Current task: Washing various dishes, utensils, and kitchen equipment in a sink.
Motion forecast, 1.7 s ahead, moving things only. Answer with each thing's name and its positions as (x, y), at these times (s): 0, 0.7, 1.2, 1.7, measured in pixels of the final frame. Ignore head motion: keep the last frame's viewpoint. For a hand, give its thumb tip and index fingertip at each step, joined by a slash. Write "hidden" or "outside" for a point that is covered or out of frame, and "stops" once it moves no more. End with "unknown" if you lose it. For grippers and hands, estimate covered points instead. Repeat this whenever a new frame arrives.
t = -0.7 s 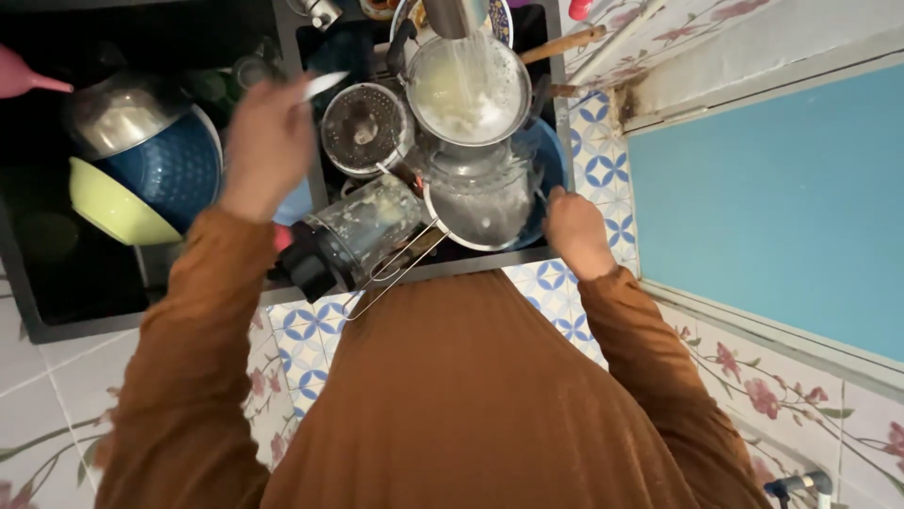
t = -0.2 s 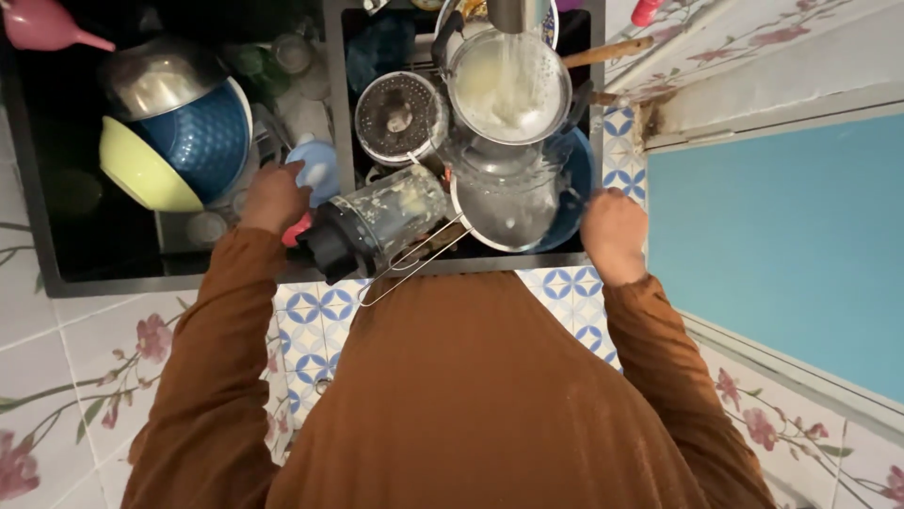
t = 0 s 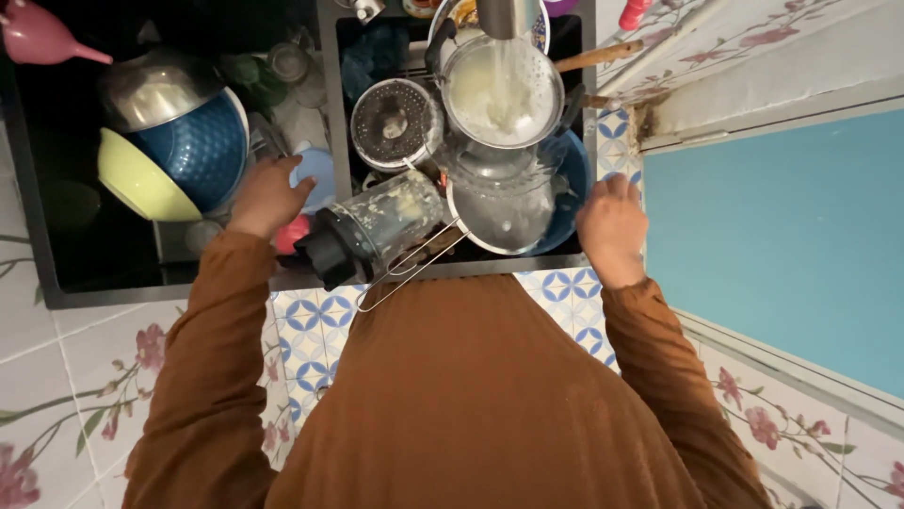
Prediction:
soapy metal spoon: (573, 195) (611, 101) (560, 65) (585, 58)
left hand: (311, 181)/(299, 161) (424, 103)/(435, 86) (480, 46)/(482, 47) (506, 66)/(514, 54)
right hand: (591, 203)/(598, 200) (681, 115)/(684, 99) (626, 68)/(616, 57) (668, 50)/(643, 71)

